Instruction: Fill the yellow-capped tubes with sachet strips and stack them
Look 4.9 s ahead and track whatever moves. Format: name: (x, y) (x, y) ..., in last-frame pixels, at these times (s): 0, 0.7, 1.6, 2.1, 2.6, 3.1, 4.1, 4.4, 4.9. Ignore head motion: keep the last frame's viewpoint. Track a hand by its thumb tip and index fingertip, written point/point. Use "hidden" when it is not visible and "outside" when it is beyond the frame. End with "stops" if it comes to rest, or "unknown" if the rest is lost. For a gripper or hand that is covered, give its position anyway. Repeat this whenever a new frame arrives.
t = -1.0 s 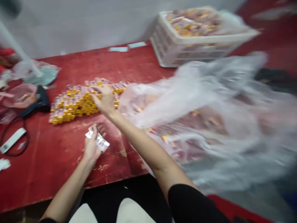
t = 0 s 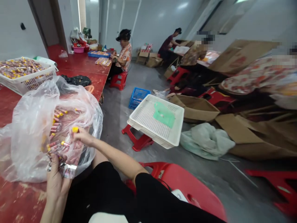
bunch of printed sachet strips: (63, 167) (48, 200) (64, 183) (58, 189) (42, 199) outside (36, 192) (43, 184) (47, 175)
yellow-capped tube: (72, 134) (73, 172) (74, 160) (66, 175) (47, 182) outside hidden hidden hidden
yellow-capped tube: (56, 151) (56, 151) (56, 151) (56, 151) (56, 151) (58, 148) (62, 142) (67, 157) (64, 155)
left hand: (56, 150)/(58, 155) (48, 182)/(52, 186) (57, 165)/(62, 169) (55, 170)/(58, 171) (44, 182)/(40, 178) outside (32, 175)/(33, 178) (41, 169)/(42, 171) (49, 157)/(48, 161)
right hand: (65, 139)/(67, 139) (57, 184)/(62, 178) (73, 163)/(74, 154) (74, 180)/(65, 174) (57, 181)/(47, 181) outside (57, 151)/(57, 149) (49, 170)/(56, 166) (48, 162)/(55, 160)

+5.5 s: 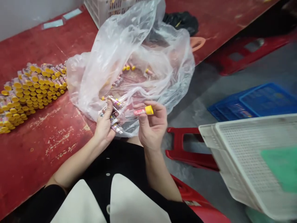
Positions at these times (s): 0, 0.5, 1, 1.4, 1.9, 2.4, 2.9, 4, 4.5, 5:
bunch of printed sachet strips: (111, 117) (105, 124) (91, 123) (93, 123) (94, 128) (94, 128) (93, 130) (80, 133) outside (70, 135)
yellow-capped tube: (142, 111) (127, 120) (113, 122) (115, 124) (113, 125) (112, 130) (111, 127) (88, 116) outside hidden
left hand: (116, 95)/(114, 107) (112, 106)/(109, 113) (92, 107)/(93, 110) (92, 108)/(95, 108) (96, 111)/(98, 117) (93, 110)/(96, 113) (98, 116)/(99, 120) (83, 116)/(86, 113) outside (71, 122)/(72, 122)
right hand: (144, 114)/(146, 103) (126, 128)/(127, 119) (118, 126)/(115, 120) (119, 127)/(117, 122) (118, 129)/(116, 124) (118, 133)/(115, 130) (118, 132)/(116, 127) (100, 126)/(99, 118) unknown

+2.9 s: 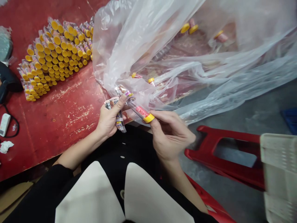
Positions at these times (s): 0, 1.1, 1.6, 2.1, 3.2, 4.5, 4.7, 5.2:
bunch of printed sachet strips: (116, 111) (101, 113) (17, 97) (89, 113) (113, 95) (124, 100) (123, 102) (122, 105)
yellow-capped tube: (140, 110) (110, 93) (18, 89) hidden hidden hidden hidden hidden
yellow-capped tube: (153, 82) (153, 82) (153, 82) (151, 81) (174, 87) (164, 103) (162, 100) (163, 98)
left hand: (129, 94)/(126, 100) (109, 92)/(110, 89) (6, 75)/(8, 82) (91, 98)/(91, 98) (121, 73)/(114, 83) (141, 87)/(128, 84) (138, 87)/(126, 84) (132, 89)/(128, 89)
right hand: (150, 119)/(151, 112) (127, 108)/(130, 96) unknown

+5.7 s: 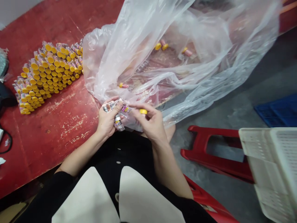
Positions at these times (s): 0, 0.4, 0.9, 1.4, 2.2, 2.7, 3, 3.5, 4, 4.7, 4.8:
bunch of printed sachet strips: (115, 112) (111, 113) (115, 113) (114, 110) (115, 111) (116, 115) (112, 116) (108, 123) (86, 120) (65, 127) (68, 125)
yellow-capped tube: (143, 113) (143, 113) (157, 113) (155, 112) (153, 112) (136, 115) (129, 114) (117, 113) (81, 94) (41, 72) hidden
left hand: (125, 101)/(117, 97) (117, 97)/(112, 99) (124, 99)/(118, 98) (125, 97)/(118, 95) (126, 98)/(120, 96) (132, 105)/(122, 93) (129, 109)/(122, 94) (125, 120)/(115, 96) (81, 102)/(84, 101) (59, 117)/(60, 117) (65, 112)/(67, 114)
right hand: (133, 110)/(131, 110) (150, 107)/(139, 102) (160, 114)/(161, 104) (155, 112)/(159, 104) (155, 113)/(159, 103) (147, 125)/(144, 112) (139, 125)/(136, 110) (126, 117)/(125, 114) (87, 92)/(82, 90) (46, 75)/(39, 70) (107, 45)/(102, 34)

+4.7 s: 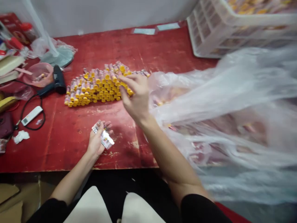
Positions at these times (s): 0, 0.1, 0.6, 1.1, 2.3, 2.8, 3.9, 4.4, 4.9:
bunch of printed sachet strips: (103, 134) (108, 134) (164, 146) (177, 147) hidden (177, 154) (184, 163) (157, 148) (102, 127)
yellow-capped tube: hidden hidden (189, 129) (256, 175) (286, 193) (255, 187) (251, 177) (198, 146) (112, 74)
left hand: (102, 122)/(102, 122) (112, 121)/(111, 122) (185, 136)/(170, 134) (202, 142)/(182, 140) unknown
right hand: (124, 84)/(120, 78) (217, 92)/(215, 80) (173, 124)/(175, 123) (198, 151)/(195, 146) (229, 176)/(246, 171) (211, 182)/(227, 180) (200, 171)/(226, 169) (177, 148)/(184, 145) (111, 73)/(109, 71)

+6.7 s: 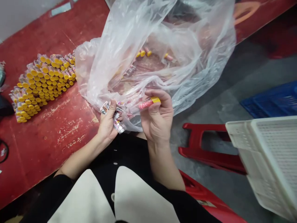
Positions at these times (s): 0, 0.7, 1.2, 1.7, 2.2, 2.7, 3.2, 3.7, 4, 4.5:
bunch of printed sachet strips: (112, 115) (100, 117) (74, 116) (55, 108) (56, 107) (70, 112) (86, 113) (104, 101) (105, 107) (108, 105)
yellow-capped tube: (148, 103) (108, 107) (78, 105) (53, 98) (55, 97) (70, 76) hidden hidden hidden hidden
yellow-capped tube: hidden hidden hidden hidden hidden hidden hidden hidden (131, 71) (135, 98)
left hand: (118, 96)/(114, 107) (109, 106)/(104, 98) (79, 106)/(79, 101) (54, 97)/(52, 91) (55, 95)/(54, 90) (66, 103)/(67, 101) (88, 98)/(91, 101) (112, 88)/(111, 93) (111, 90)/(110, 98) (115, 91)/(111, 95)
right hand: (152, 105)/(148, 91) (118, 115)/(110, 106) (88, 109)/(78, 105) (60, 98)/(51, 96) (59, 98)/(55, 97) (70, 78)/(67, 76) (121, 87)/(118, 86) (131, 65)/(132, 59) (128, 67)/(131, 68) (115, 97)/(120, 100)

